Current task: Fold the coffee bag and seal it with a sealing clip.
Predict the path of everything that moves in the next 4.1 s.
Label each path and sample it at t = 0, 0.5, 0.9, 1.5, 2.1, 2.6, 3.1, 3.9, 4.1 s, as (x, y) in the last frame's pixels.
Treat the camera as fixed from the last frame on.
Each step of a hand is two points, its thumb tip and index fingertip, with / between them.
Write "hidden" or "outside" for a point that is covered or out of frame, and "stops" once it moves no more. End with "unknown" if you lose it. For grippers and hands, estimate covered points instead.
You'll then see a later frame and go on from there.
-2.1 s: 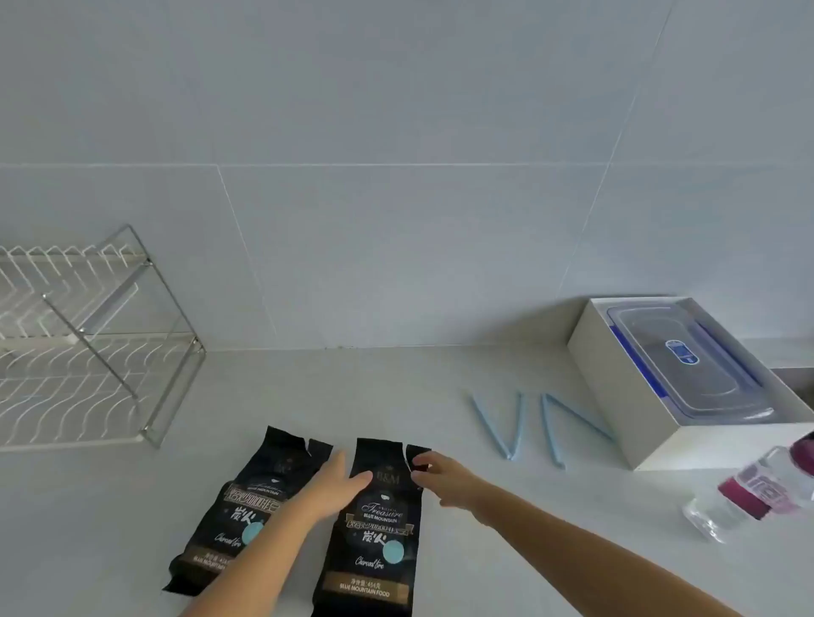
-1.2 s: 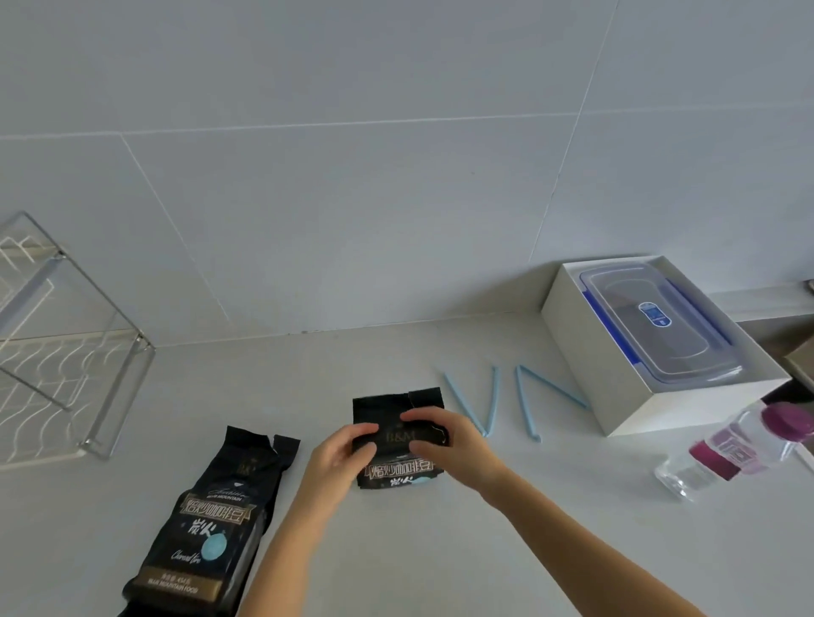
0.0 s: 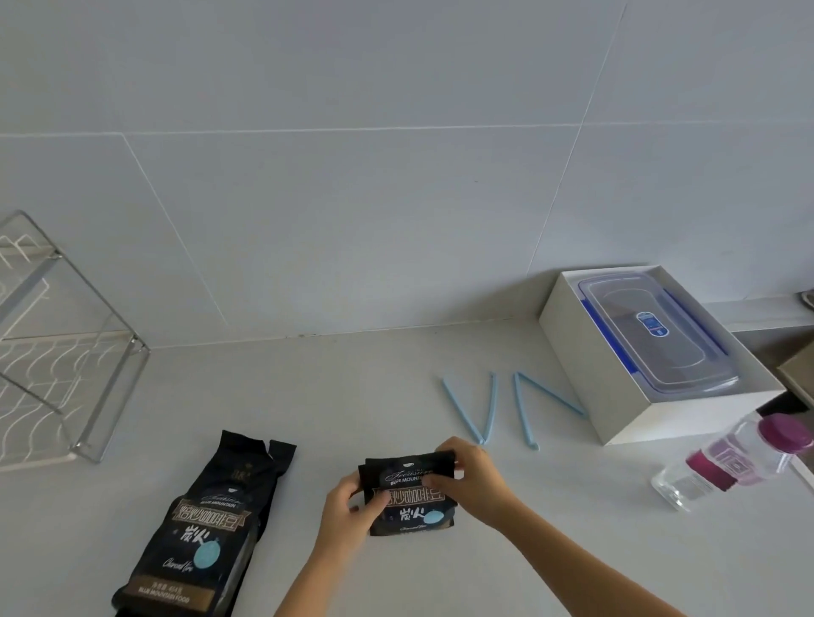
black coffee bag: (411, 496) (412, 493) (413, 500) (413, 496) (411, 500) (397, 506) (389, 509) stops
light blue sealing clip: (473, 412) (473, 412) (475, 428) (430, 464) (398, 475) (376, 482) (377, 475) (382, 483) (381, 480)
left hand: (386, 498)/(383, 475) (388, 488)/(385, 476) (394, 485)/(389, 479) (393, 473)/(389, 471) (396, 478)/(399, 472) (384, 493)/(390, 493) (362, 484)/(366, 470) (361, 488)/(363, 479) (357, 489)/(362, 475)
right hand: (426, 478)/(434, 466) (474, 432)/(477, 417) (485, 468)/(490, 468) (482, 467)/(477, 463) (420, 478)/(410, 445) (362, 489)/(362, 464) (365, 475)/(364, 464) (372, 476)/(366, 465) (369, 482)/(366, 465)

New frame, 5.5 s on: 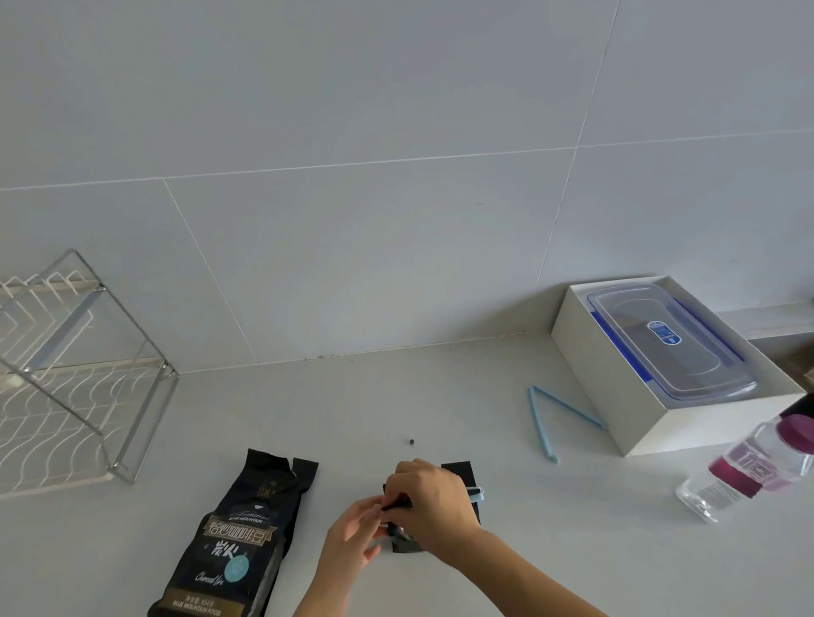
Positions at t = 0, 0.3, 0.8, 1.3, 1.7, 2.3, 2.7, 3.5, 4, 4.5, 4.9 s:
black coffee bag: (426, 511) (432, 515) (429, 515) (432, 521) (457, 511) (466, 518) (464, 527) (448, 526) (444, 525) (445, 521) (435, 527)
light blue sealing clip: (445, 500) (454, 512) (433, 508) (443, 499) (451, 492) (463, 498) (460, 500) (443, 509) (440, 513) (438, 507) (428, 503)
left hand: (382, 507)/(390, 505) (391, 516)/(400, 517) (391, 505)/(400, 508) (394, 520)/(395, 521) (461, 487)/(466, 463) (468, 497)/(475, 499) (471, 499)/(467, 486) (428, 514)/(431, 502) (425, 502)/(427, 503) (416, 504)/(414, 486) (415, 505)/(417, 488)
right hand: (381, 505)/(386, 501) (393, 516)/(399, 515) (395, 507)/(394, 494) (404, 513)/(398, 515) (477, 479)/(474, 468) (482, 493)/(479, 488) (470, 506)/(463, 488) (466, 503)/(463, 487) (452, 491)/(454, 487) (453, 507)/(454, 484) (404, 502)/(406, 486)

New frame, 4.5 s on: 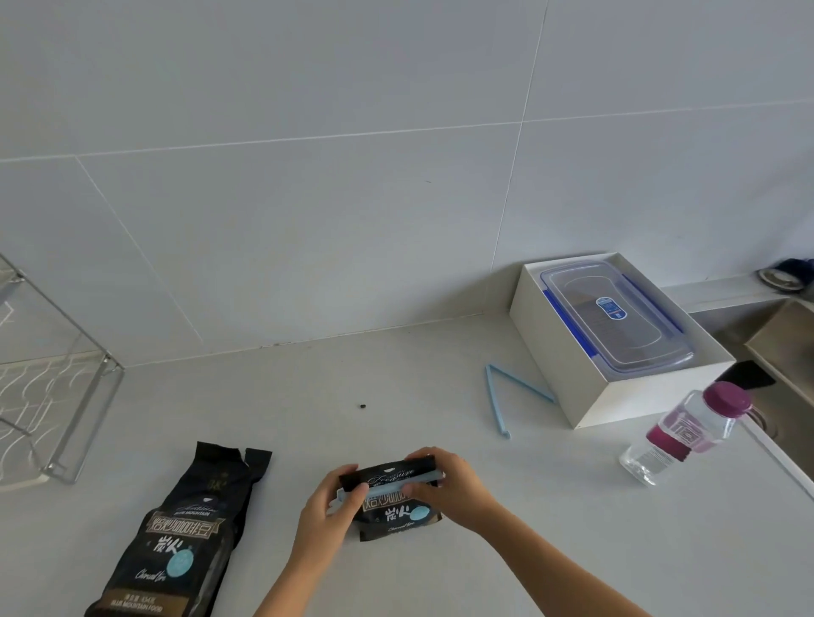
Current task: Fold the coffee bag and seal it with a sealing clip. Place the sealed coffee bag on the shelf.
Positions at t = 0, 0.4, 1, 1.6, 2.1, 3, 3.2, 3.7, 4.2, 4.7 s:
black coffee bag: (394, 501) (385, 510) (389, 509) (418, 500) (396, 508) (375, 478) (346, 452) (147, 380) outside outside
light blue sealing clip: (388, 489) (378, 488) (393, 496) (411, 476) (380, 510) (375, 446) (342, 422) (149, 355) outside outside
left hand: (366, 487)/(364, 470) (365, 488)/(367, 471) (369, 496)/(378, 483) (423, 463)/(420, 450) (440, 484)/(431, 486) (345, 491)/(343, 473) (310, 490)/(299, 469) (7, 432)/outside outside outside
right hand: (402, 487)/(405, 465) (350, 486)/(354, 471) (352, 484)/(367, 491) (454, 452)/(436, 472) (443, 466)/(434, 475) (402, 470)/(404, 469) (368, 465)/(369, 439) (93, 393)/(105, 378) outside outside

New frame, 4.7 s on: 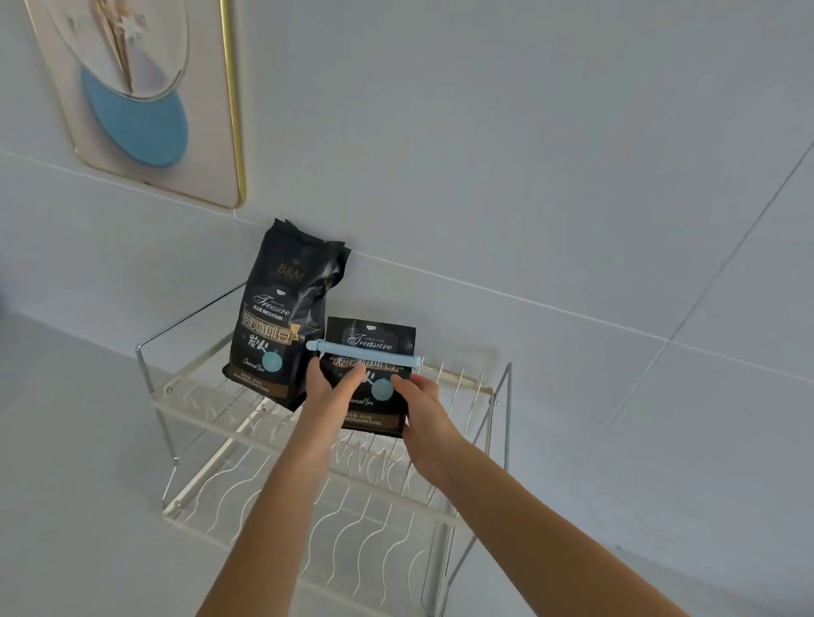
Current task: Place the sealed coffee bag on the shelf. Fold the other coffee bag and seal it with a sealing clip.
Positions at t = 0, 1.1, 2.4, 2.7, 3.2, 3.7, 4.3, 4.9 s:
light blue sealing clip: (364, 354) (347, 329) (347, 329) (347, 329) (347, 329) hidden hidden hidden
left hand: (362, 362)/(324, 345) outside outside outside outside outside outside outside
right hand: (385, 383)/(397, 378) outside outside outside outside outside outside outside

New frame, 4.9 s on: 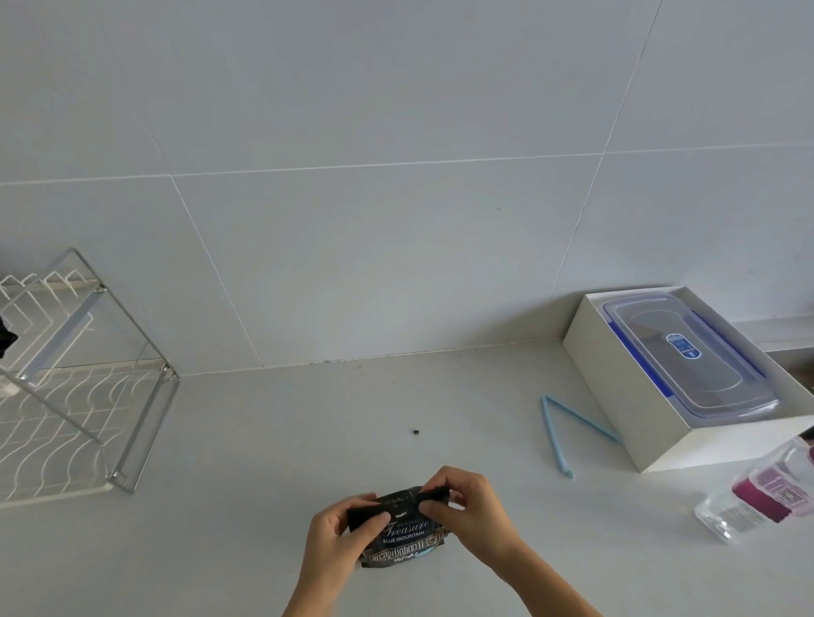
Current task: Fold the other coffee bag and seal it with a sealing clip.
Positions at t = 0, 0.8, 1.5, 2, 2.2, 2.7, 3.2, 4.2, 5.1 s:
light blue sealing clip: (570, 429) (570, 429) (510, 424) (471, 471) (457, 473) (482, 464) (454, 464) (416, 481) (399, 496)
left hand: (385, 526)/(384, 516) (401, 496)/(395, 485) (401, 504)/(394, 497) (400, 502)/(394, 496) (400, 503)/(394, 496) (404, 519)/(392, 494) (402, 506)/(393, 504) (400, 490)/(399, 485) (385, 514)/(386, 503)
right hand: (422, 508)/(420, 505) (429, 478)/(423, 473) (535, 457)/(547, 444) (468, 514)/(466, 490) (459, 515)/(462, 498) (511, 492)/(505, 487) (489, 492)/(482, 483) (453, 483)/(439, 462) (343, 512)/(340, 491)

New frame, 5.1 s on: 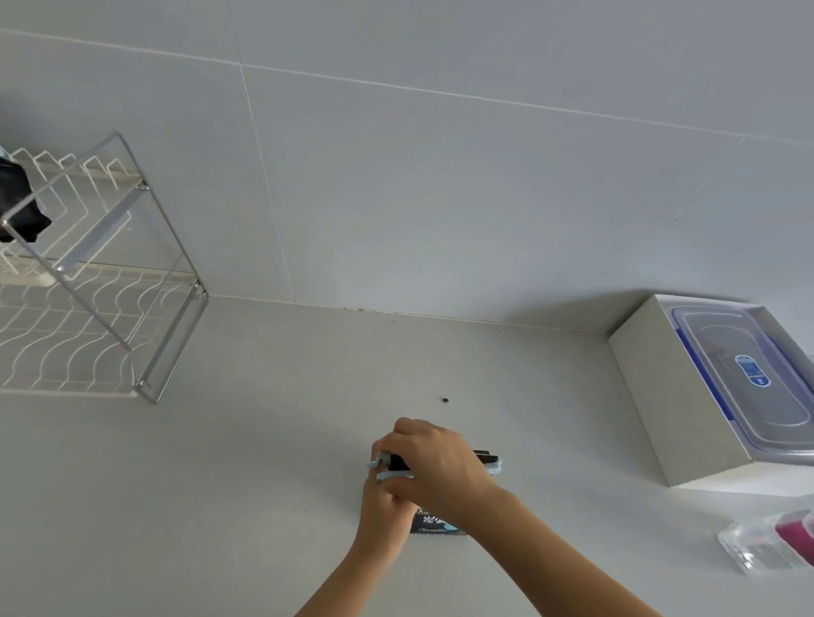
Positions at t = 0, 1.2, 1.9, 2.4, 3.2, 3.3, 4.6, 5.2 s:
black coffee bag: (436, 500) (427, 512) (425, 514) (440, 511) (446, 515) (442, 516) (421, 514) (349, 479)
light blue sealing clip: (435, 467) (448, 486) (456, 502) (444, 483) (432, 494) (426, 498) (418, 486) (370, 422)
left hand: (416, 481)/(421, 471) (391, 472)/(383, 509) (406, 465)/(413, 473) (399, 456)/(408, 460) (495, 490)/(486, 493) (491, 492)/(483, 497) (398, 473)/(334, 433) (320, 496)/(311, 453)
right hand: (379, 473)/(376, 450) (381, 487)/(390, 469) (408, 482)/(417, 493) (483, 458)/(472, 456) (499, 466)/(474, 474) (495, 477)/(476, 488) (481, 493)/(448, 488) (355, 497)/(372, 478)

